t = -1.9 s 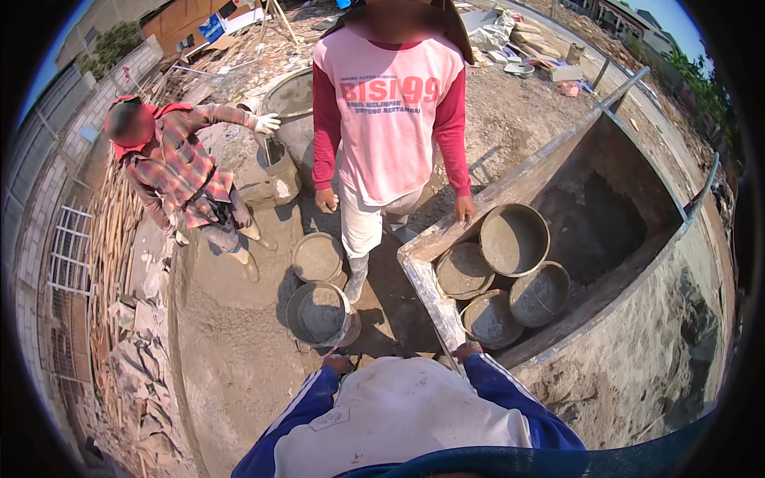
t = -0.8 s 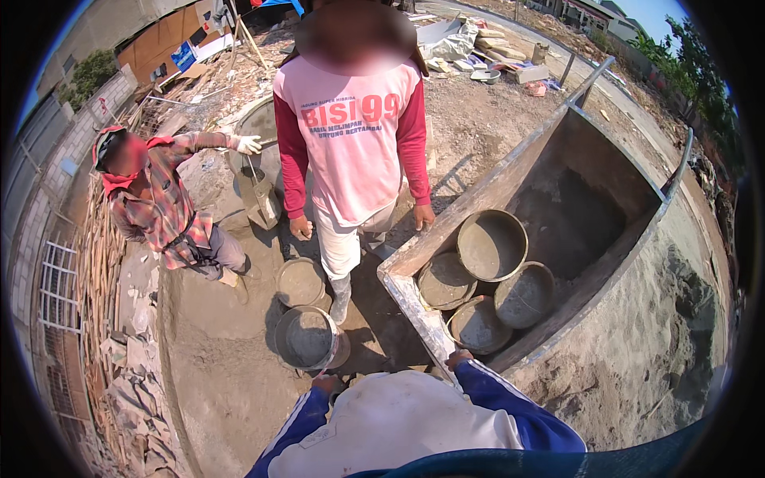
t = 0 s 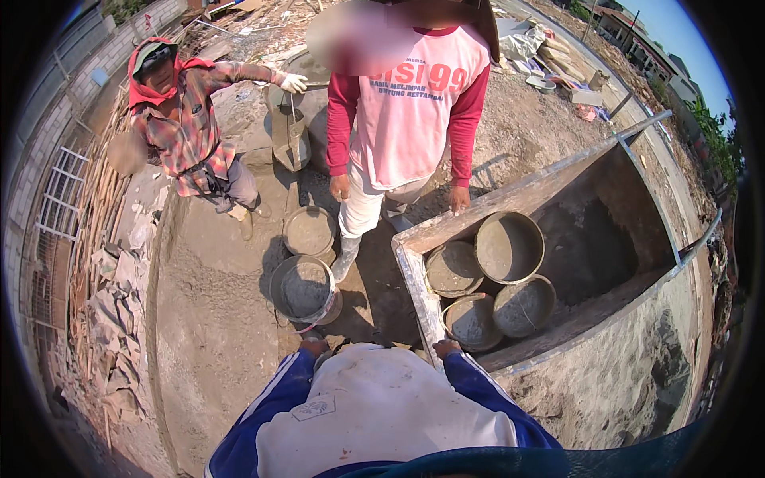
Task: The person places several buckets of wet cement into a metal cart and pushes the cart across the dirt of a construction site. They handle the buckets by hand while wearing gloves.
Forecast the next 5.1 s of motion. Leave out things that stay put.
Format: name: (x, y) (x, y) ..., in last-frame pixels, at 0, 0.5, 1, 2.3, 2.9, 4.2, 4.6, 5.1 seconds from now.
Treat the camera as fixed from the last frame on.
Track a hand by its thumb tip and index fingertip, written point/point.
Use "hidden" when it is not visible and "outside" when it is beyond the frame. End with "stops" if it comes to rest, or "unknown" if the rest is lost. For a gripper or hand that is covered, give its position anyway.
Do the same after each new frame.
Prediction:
large pale bucket of wet cement: (304, 289) (304, 289) (304, 289) (304, 289) (303, 291) (376, 264) (479, 243) (560, 211)
left hand: (327, 342)/(317, 346) (325, 339)/(318, 342) (319, 341)/(315, 344) (303, 359)/(309, 371) (293, 312)/(303, 326) (356, 331)/(356, 326) (463, 314)/(467, 314) (563, 265)/(565, 270)
right hand: (436, 349)/(435, 346) (433, 352)/(432, 346) (426, 347)/(428, 347) (401, 333)/(412, 328) (329, 309)/(339, 316) (417, 308)/(422, 315) (519, 265)/(522, 272) (603, 242)/(602, 249)

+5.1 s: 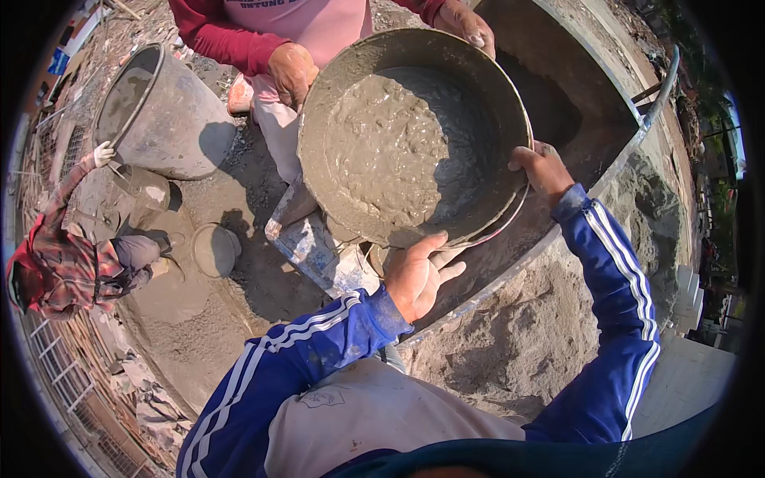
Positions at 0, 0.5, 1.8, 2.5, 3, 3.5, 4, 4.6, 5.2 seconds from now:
large pale bucket of wet cement: (412, 137) (456, 103) stops
left hand: (441, 235)/(451, 235) (471, 160)/(474, 164) (350, 254)/(333, 249) (367, 279)/(350, 270) (414, 235)/(403, 224) (255, 397)/(249, 404) (274, 387)/(271, 383) (298, 423)/(297, 421) (280, 422)/(283, 421)
right hand: (514, 155)/(515, 165) (518, 117)/(521, 122) (479, 163)/(495, 168) (562, 195)/(576, 210) (566, 195)/(577, 208) (525, 253)/(547, 259) (428, 353)/(427, 350) (416, 361)/(417, 352) (402, 373)/(401, 368)

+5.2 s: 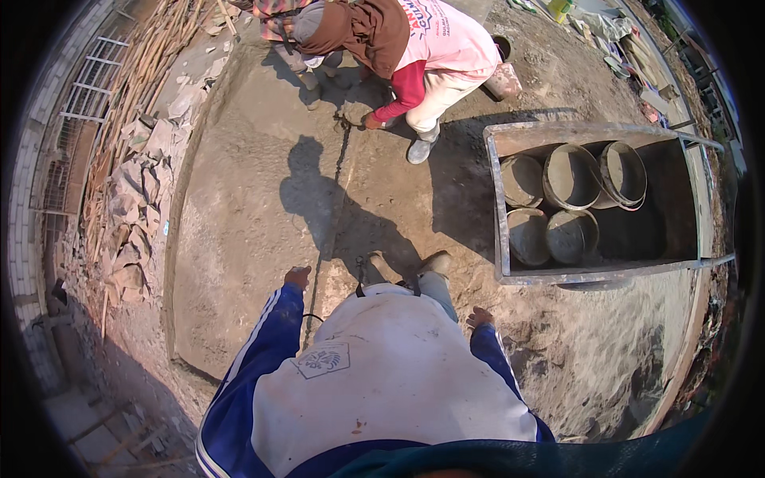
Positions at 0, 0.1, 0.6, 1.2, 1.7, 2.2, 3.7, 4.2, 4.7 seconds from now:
orange-red bucket with yellow handle: (489, 58) (489, 58) (489, 58) (489, 58) (489, 58) (489, 58) (489, 58) (489, 58) (497, 74)
left hand: (308, 268)/(308, 272) (308, 270)/(308, 276) (303, 270)/(302, 274) (300, 263)/(298, 267) (300, 269)/(299, 274) (348, 187)/(344, 189) outside outside outside
right hand: (466, 315)/(465, 312) (465, 319)/(464, 317) (467, 304)/(466, 304) (454, 314)/(456, 310) (455, 310)/(453, 309) (450, 302)/(451, 300) (498, 59)/(508, 72) (481, 45)/(493, 45) (510, 77)/(515, 79)

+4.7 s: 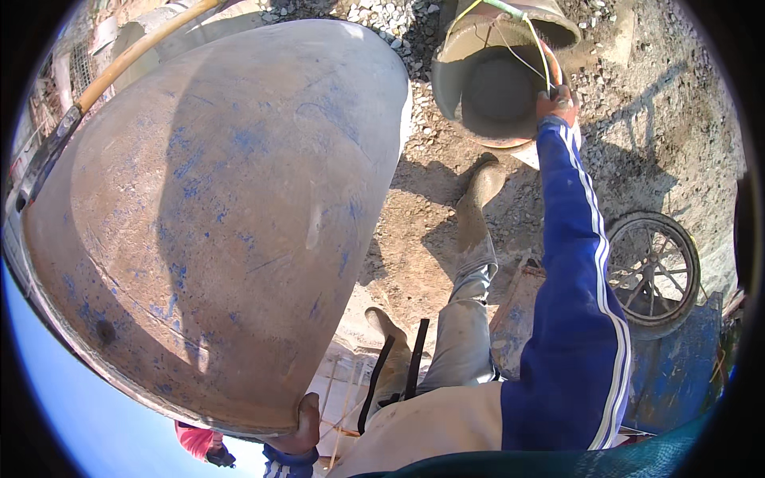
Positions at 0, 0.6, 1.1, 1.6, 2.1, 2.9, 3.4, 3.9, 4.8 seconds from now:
orange-red bucket with yellow handle: (497, 86) (491, 202) (423, 358) (383, 349) (377, 335) (385, 331) (383, 318) (398, 314) (400, 306)
white bucket with red patches: (526, 153) (486, 279) (420, 374) (405, 376) (398, 360) (399, 271) (412, 275) (397, 275) (397, 275)
small dark cement-coated bucket: (526, 19) (589, 178) (494, 384) (418, 363) (389, 336) (357, 281) (357, 281) (357, 281) (335, 253)
left hand: (308, 400)/(260, 386) (326, 365)/(263, 315) (369, 386)/(349, 371) (365, 371)/(363, 364) (362, 355)/(362, 349) (373, 354)/(372, 347) (369, 341)/(368, 335) (382, 335)/(382, 331) (381, 325)/(381, 322)
right hand: (536, 92)/(549, 88) (526, 259)/(532, 254) (447, 380)/(450, 380) (412, 372)/(413, 370) (394, 351)/(399, 339) (416, 286)/(428, 284) (427, 298)/(427, 294) (403, 249)/(415, 239) (347, 245)/(350, 237)

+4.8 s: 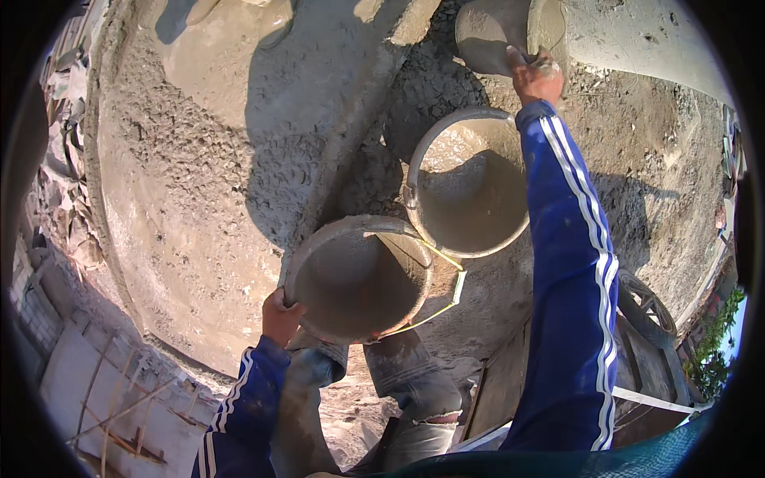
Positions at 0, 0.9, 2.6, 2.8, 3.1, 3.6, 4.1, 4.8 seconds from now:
orange-red bucket with yellow handle: (359, 280) (394, 281) stops
small dark cement-coated bucket: (512, 33) (571, 120) stops
left hand: (301, 305)/(297, 299) (312, 338)/(286, 303) (261, 420)/(256, 414) (331, 430)/(323, 416) (346, 449)/(338, 438) (337, 436)/(329, 429) (344, 441)/(335, 433) (351, 427)/(341, 418)
right hand: (501, 55)/(530, 54) (435, 434)/(447, 419) (425, 440)/(432, 434) (471, 447)/(475, 441) (465, 444)/(468, 438) (483, 444)/(482, 438) (465, 439)/(470, 435) (469, 433)/(473, 432)

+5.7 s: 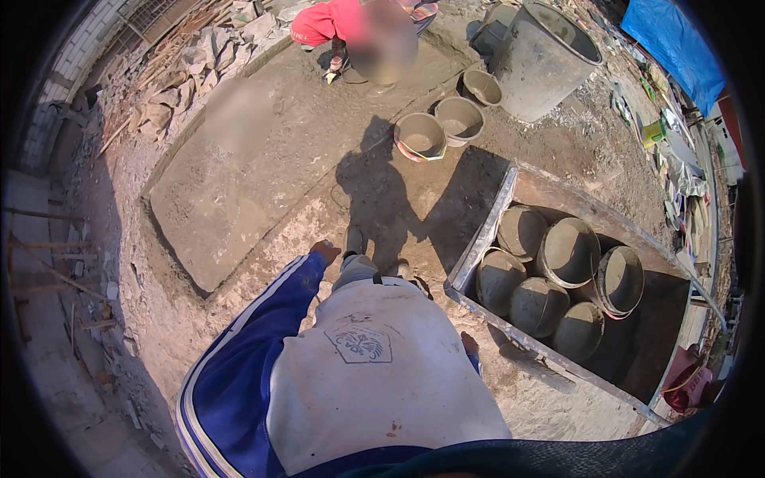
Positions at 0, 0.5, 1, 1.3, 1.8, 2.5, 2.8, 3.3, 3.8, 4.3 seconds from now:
left hand: (339, 256)/(331, 250) (328, 256)/(319, 252) (315, 227)/(316, 229) (325, 230)/(319, 220) (326, 234)/(322, 225) (324, 246)/(327, 241) (324, 245)/(325, 240) (335, 249)/(333, 240) (341, 252)/(331, 245) (343, 251)/(332, 243)
right hand: (453, 340)/(456, 340) (444, 332)/(445, 333) (444, 312)/(444, 315) (443, 317)/(443, 321) (442, 316)/(441, 319) (442, 318)/(441, 321) (444, 318)/(443, 321) (444, 320)/(444, 320) (443, 335)/(447, 333) (445, 334)/(448, 333)

